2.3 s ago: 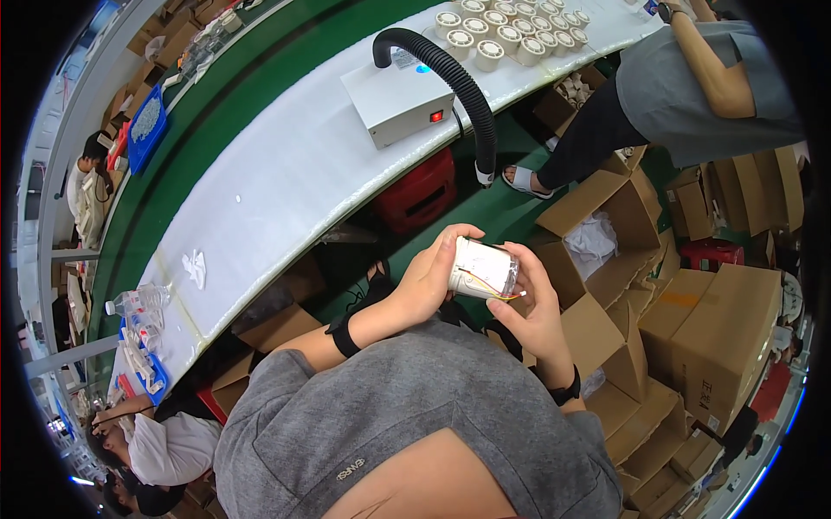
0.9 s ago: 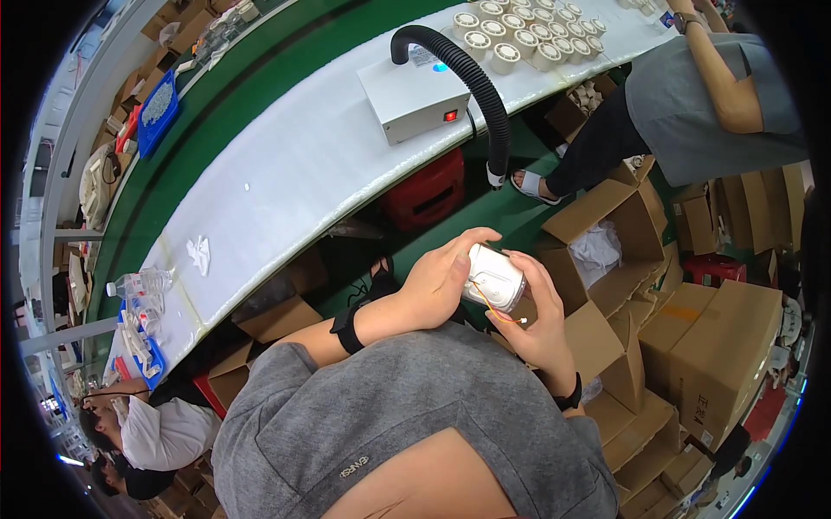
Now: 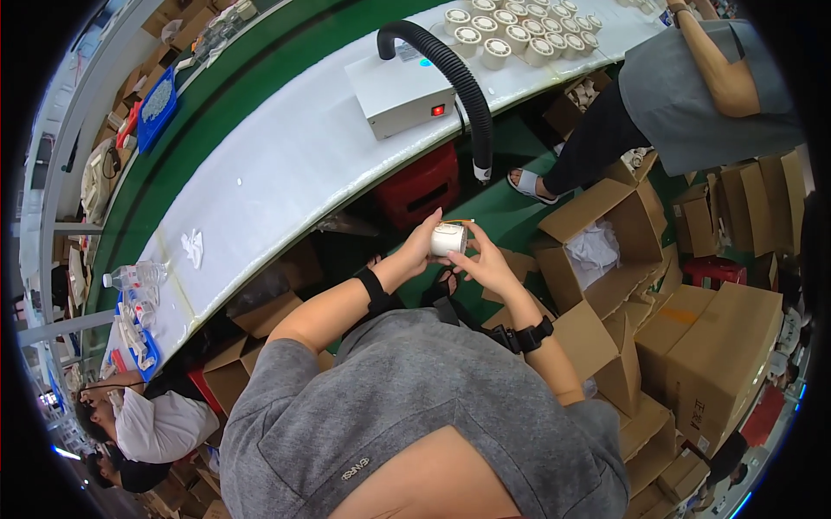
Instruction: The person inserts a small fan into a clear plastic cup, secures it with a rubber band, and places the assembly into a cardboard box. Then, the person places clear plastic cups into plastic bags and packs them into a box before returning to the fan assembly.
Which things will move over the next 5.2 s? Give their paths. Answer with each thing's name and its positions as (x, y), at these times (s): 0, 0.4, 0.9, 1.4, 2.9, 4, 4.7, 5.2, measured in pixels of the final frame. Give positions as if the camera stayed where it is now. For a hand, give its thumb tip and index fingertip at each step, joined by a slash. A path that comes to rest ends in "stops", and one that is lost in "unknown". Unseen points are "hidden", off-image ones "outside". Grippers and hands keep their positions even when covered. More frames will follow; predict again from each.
small white fan assembly in clear cup: (449, 240) (395, 217) (94, 245) (109, 224) hidden hidden (105, 249) (105, 249)
clear plastic cup: hidden hidden hidden hidden hidden hidden (410, 373) (283, 178)
clear plastic cup: hidden hidden hidden hidden hidden hidden (458, 378) (310, 212)
bunch of clear plastic bags: hidden hidden hidden hidden hidden hidden (409, 369) (282, 178)
left hand: (436, 208)/(454, 227) (359, 215)/(392, 224) (271, 304)/(282, 306) (306, 341)/(322, 344) (455, 444)/(476, 447) (506, 374)/(506, 368) (406, 341)/(433, 359) (261, 161)/(283, 173)
right hand: (451, 254)/(464, 227) (409, 231)/(422, 197) (157, 197)/(144, 182) (152, 184)/(140, 167) outside (512, 431)/(508, 435) (454, 390)/(454, 382) (331, 209)/(327, 206)

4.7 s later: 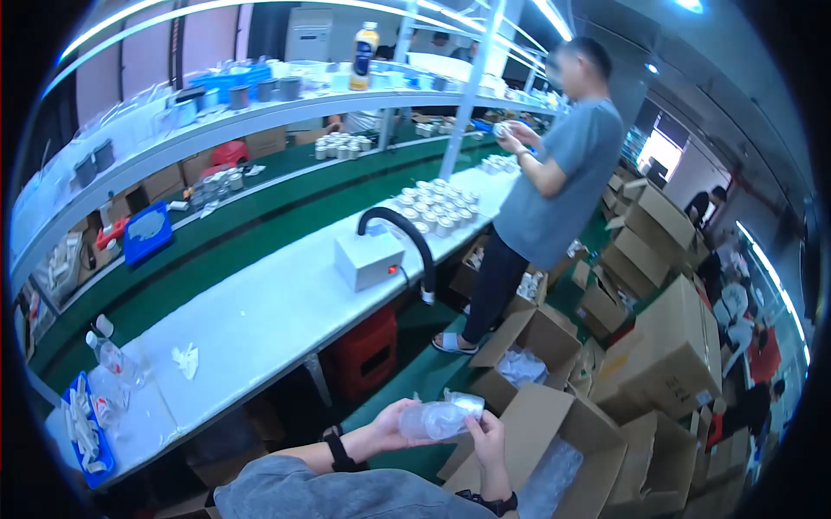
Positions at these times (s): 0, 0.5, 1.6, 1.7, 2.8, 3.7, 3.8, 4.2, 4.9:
clear plastic cup: (426, 422) (287, 315) (290, 301) (297, 282) (268, 295) (275, 284) stops
clear plastic cup: (464, 405) (331, 319) (329, 277) (338, 273) (299, 281) (313, 272) (310, 272) (298, 272) (294, 275)
bunch of clear plastic bags: (423, 422) (284, 315) (292, 282) (293, 277) (240, 304) (248, 255) (256, 262) (213, 295) (366, 314)
left hand: (415, 400)/(439, 408) (268, 298)/(282, 313) (280, 283)/(274, 293) (287, 261)/(280, 270) (270, 296)/(265, 295) (269, 257)/(264, 262) (243, 254)/(241, 259) (184, 297)/(188, 308) (371, 303)/(384, 304)
right hand: (465, 417)/(461, 417) (347, 316)/(342, 317) (333, 279)/(329, 285) (345, 274)/(342, 279) (298, 287)/(299, 281) (282, 288)/(275, 272) (287, 276)/(283, 259) (301, 287)/(296, 265) (357, 327)/(361, 321)

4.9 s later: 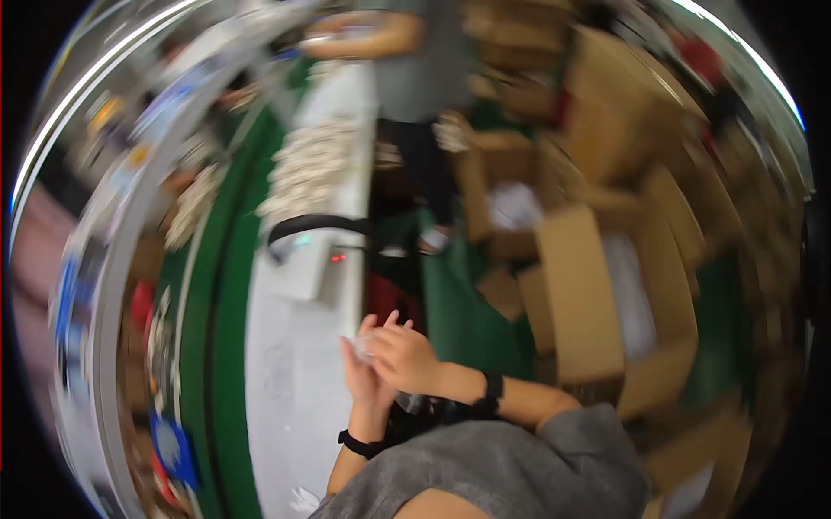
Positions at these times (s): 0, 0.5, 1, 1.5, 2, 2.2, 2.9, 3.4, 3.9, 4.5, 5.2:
clear plastic cup: hidden hidden hidden hidden (585, 313) (470, 355) (297, 436) (298, 413) (294, 420) (278, 406) (278, 406)
clear plastic cup: hidden hidden hidden hidden (602, 285) (473, 321) (302, 424) (316, 358) (305, 366) (305, 385) (297, 414)
bunch of clear plastic bags: (367, 346) (551, 359) (441, 450) (430, 448) (539, 356) (470, 409) (286, 469) (268, 452) (259, 422) (270, 442) (286, 443)
left hand: (360, 338)/(371, 323) (556, 307)/(554, 326) (424, 410)/(428, 421) (412, 412)/(414, 421) (545, 334)/(551, 331) (444, 347)/(471, 351) (276, 462)/(292, 461) (273, 405)/(274, 419) (259, 419)/(261, 424) (280, 418)/(258, 427) (289, 415)/(291, 419)
right hand: (374, 362)/(370, 353) (707, 328)/(705, 325) (630, 297)/(634, 300) (627, 303)/(627, 304) (613, 300)/(613, 291) (489, 342)/(485, 336) (294, 405)/(298, 410) (310, 346)/(314, 350) (298, 352)/(303, 356) (302, 362)/(306, 368) (309, 409)/(294, 403)

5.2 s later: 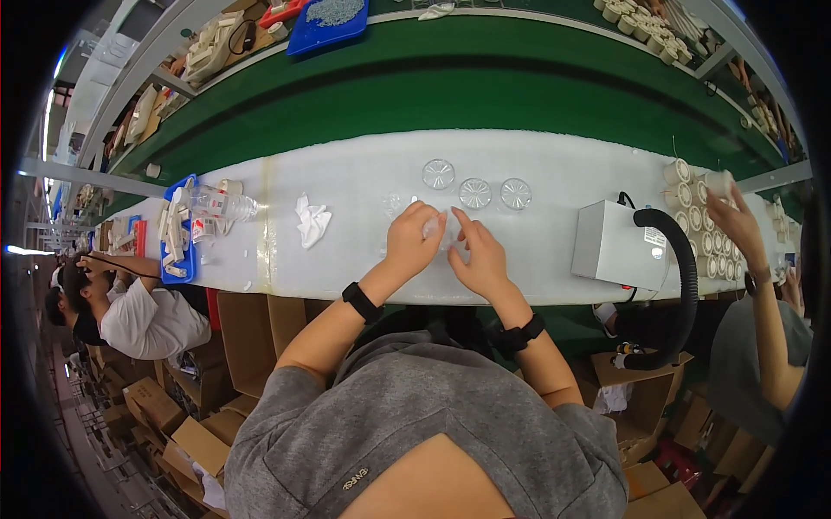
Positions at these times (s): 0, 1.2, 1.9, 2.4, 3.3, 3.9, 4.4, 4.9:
clear plastic cup: hidden hidden hidden hidden (480, 486) (375, 281) (373, 200) (367, 196)
clear plastic cup: hidden hidden hidden hidden (507, 507) (395, 280) (487, 248) (499, 250)
bunch of clear plastic bags: (400, 213) (375, 190) (425, 445) (452, 432) (454, 483) (358, 292) (369, 190) (362, 176)
left hand: (444, 220)/(437, 220) (368, 197)/(372, 200) (412, 453)/(412, 447) (475, 426)/(471, 425) (496, 482)/(494, 485) (355, 258)/(365, 268) (375, 179)/(375, 193) (383, 166)/(371, 182)
right hand: (453, 243)/(460, 220) (464, 267)/(488, 247) outside (462, 499)/(452, 496) (486, 513)/(493, 515) (398, 292)/(400, 292) (518, 254)/(505, 237) (533, 255)/(519, 234)

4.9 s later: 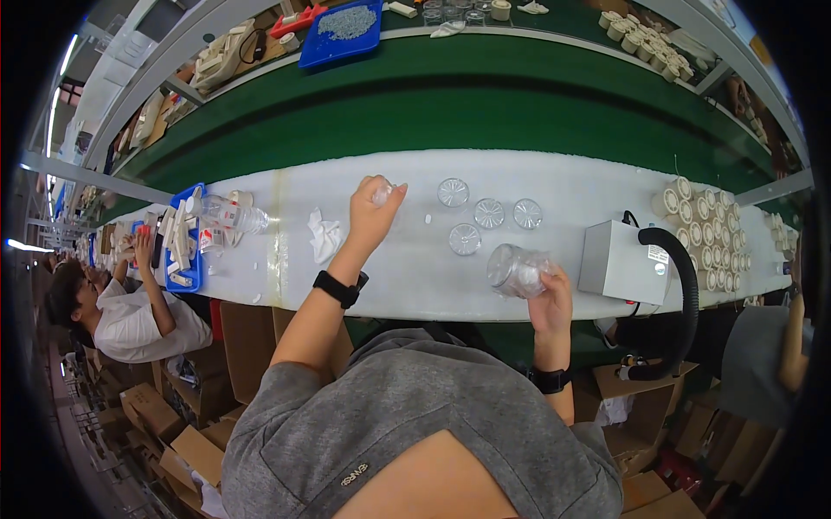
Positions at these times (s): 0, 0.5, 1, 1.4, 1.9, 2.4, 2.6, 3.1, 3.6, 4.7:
clear plastic cup: (386, 214) (388, 231) (401, 220) (408, 214) (518, 166) (499, 178) stops
clear plastic cup: (514, 270) (437, 278) (302, 273) (291, 282) (385, 232) (417, 223) (420, 223) (431, 232) hidden hidden
bunch of clear plastic bags: (382, 195) (356, 263) (337, 321) (329, 318) (368, 266) (347, 229) (354, 227) (339, 216) (400, 296) (488, 419)
left hand: (402, 185)/(390, 200) (357, 250)/(349, 211) (283, 276)/(314, 276) (266, 286)/(293, 271) (367, 224)/(369, 227) (409, 215)/(413, 199) (415, 212)/(421, 200) (296, 187)/(289, 188) (389, 268)/(417, 270) (509, 414)/(505, 411)
right hand: (546, 275)/(533, 255) (460, 287)/(454, 273) (337, 244)/(348, 220) (391, 239)/(383, 209) (502, 177)/(512, 149) (477, 207)/(481, 190) (467, 225)/(470, 209) (438, 242)/(438, 217) (393, 330)/(402, 305) (499, 500)/(494, 502)

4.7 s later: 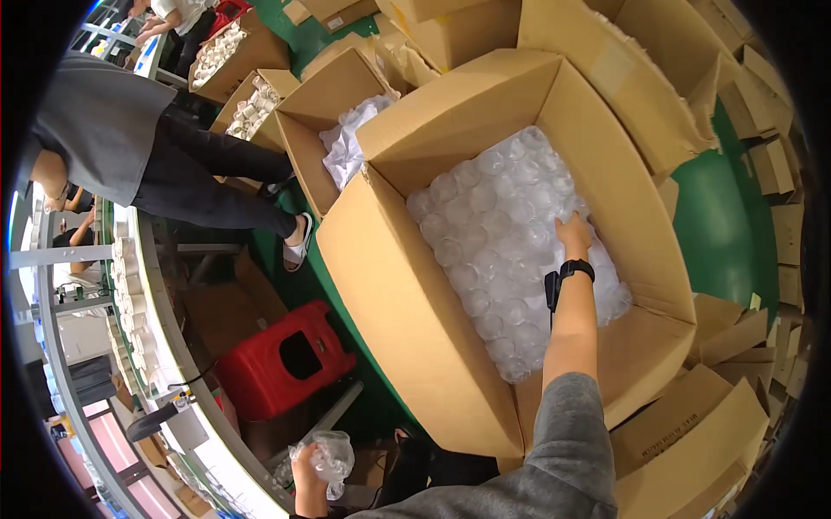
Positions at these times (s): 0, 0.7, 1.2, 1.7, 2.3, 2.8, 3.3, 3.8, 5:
clear plastic cup: hidden (477, 328) (262, 517) outside outside outside outside outside hidden
clear plastic cup: hidden (492, 308) (225, 517) (232, 474) (224, 495) (229, 476) (227, 491) (230, 478) hidden
bunch of clear plastic bags: (330, 459) (345, 485) outside outside outside outside outside (245, 516) outside
left hand: (311, 445)/(317, 442) (318, 469)/(318, 454) outside/(257, 507) outside outside outside (229, 501)/(219, 504) (222, 488)/(223, 489) outside
right hand: (560, 220)/(570, 219) (509, 324)/(508, 312) outside (239, 478)/(234, 471) (221, 491)/(219, 491) (231, 475)/(227, 474) (224, 477)/(228, 480) (227, 463)/(226, 453) (237, 478)/(215, 466)

